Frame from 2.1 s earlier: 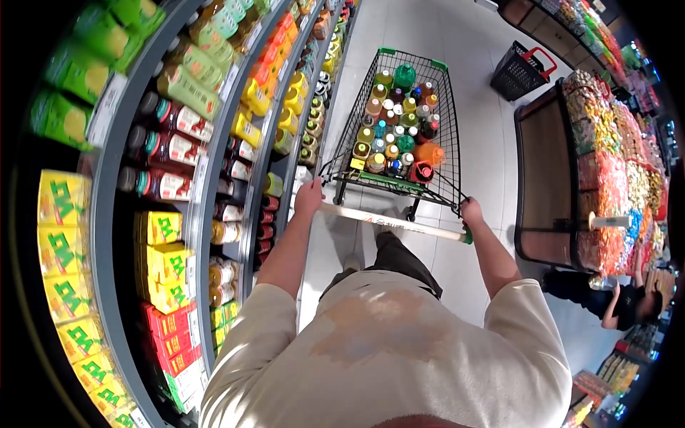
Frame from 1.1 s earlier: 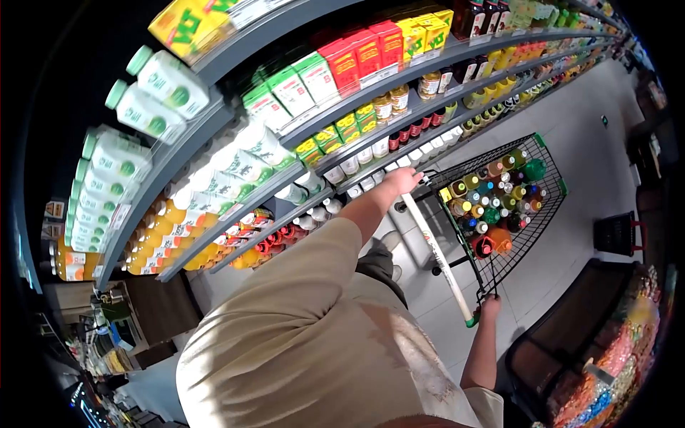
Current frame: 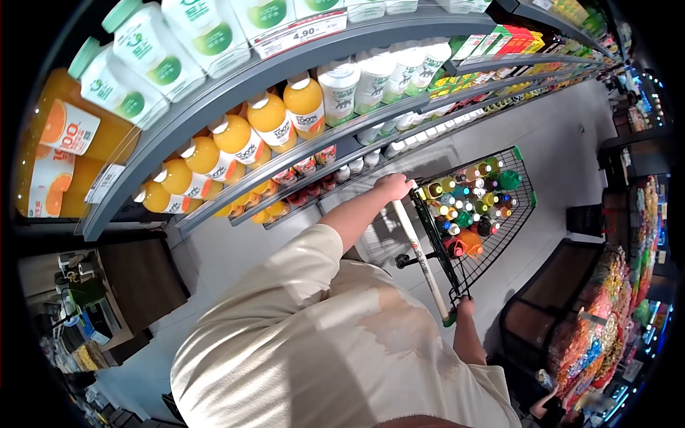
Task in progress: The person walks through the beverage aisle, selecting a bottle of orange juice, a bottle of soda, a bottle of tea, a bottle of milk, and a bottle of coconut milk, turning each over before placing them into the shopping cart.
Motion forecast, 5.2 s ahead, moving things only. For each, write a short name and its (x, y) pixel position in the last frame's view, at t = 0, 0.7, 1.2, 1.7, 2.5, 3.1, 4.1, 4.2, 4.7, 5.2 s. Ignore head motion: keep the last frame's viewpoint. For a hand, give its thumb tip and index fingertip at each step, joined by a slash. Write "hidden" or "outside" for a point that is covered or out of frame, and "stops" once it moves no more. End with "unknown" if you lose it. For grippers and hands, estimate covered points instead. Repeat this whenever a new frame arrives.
black wire shopping cart with green trim: (468, 212) (419, 254) (385, 268) (364, 280) (374, 298) (379, 290) (391, 265) (391, 264) (384, 266) (356, 274)
left hand: (413, 182)/(403, 185) (338, 223)/(328, 227) (300, 250)/(295, 251) (273, 266)/(271, 267) (318, 360)/(313, 355) (319, 356)/(315, 353) (340, 350)/(327, 351) (340, 351)/(323, 352) (338, 348)/(311, 356) (309, 351)/(284, 359)
right hand: (465, 296)/(462, 295) (410, 340)/(409, 337) (382, 355)/(381, 353) (362, 366)/(361, 362) (359, 386)/(356, 379) (428, 342)/(425, 336) (478, 254)/(477, 244) (478, 254)/(477, 244) (470, 253)/(469, 239) (452, 259)/(448, 248)

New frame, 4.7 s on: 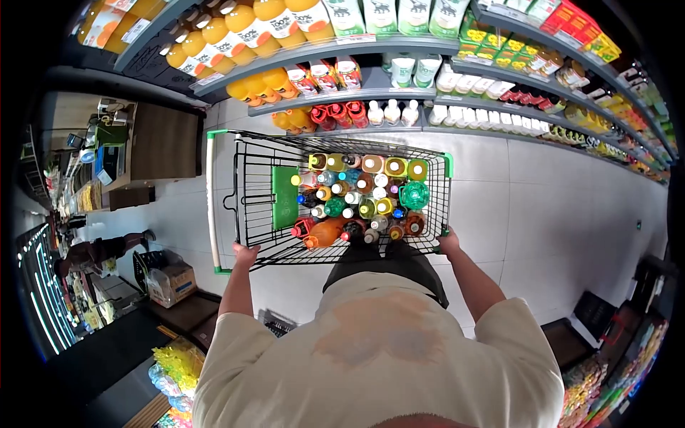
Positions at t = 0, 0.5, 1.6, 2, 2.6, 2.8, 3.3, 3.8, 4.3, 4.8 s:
black wire shopping cart with green trim: (342, 198) (317, 193) (291, 185) (299, 186) (295, 186) (296, 186) (294, 186) (290, 186) (283, 195) (283, 195)
coconut milk bottle with yellow cap and colorful label: (304, 180) (304, 180) (304, 180) (304, 180) (304, 180) (304, 180) (304, 180) (304, 180) (304, 180) (270, 172)
left hand: (259, 247)/(235, 242) (235, 237)/(215, 234) (214, 228)/(196, 226) (270, 238)/(255, 228) (282, 238)/(279, 241) stops
right hand: (435, 238)/(443, 224) (412, 230)/(416, 218) (385, 218)/(391, 214) (386, 221)/(390, 214) (392, 223)/(396, 215) (393, 223)/(397, 215) (391, 223)/(396, 215) (341, 219)/(344, 211) (264, 186)/(261, 176) (246, 181)/(246, 174)

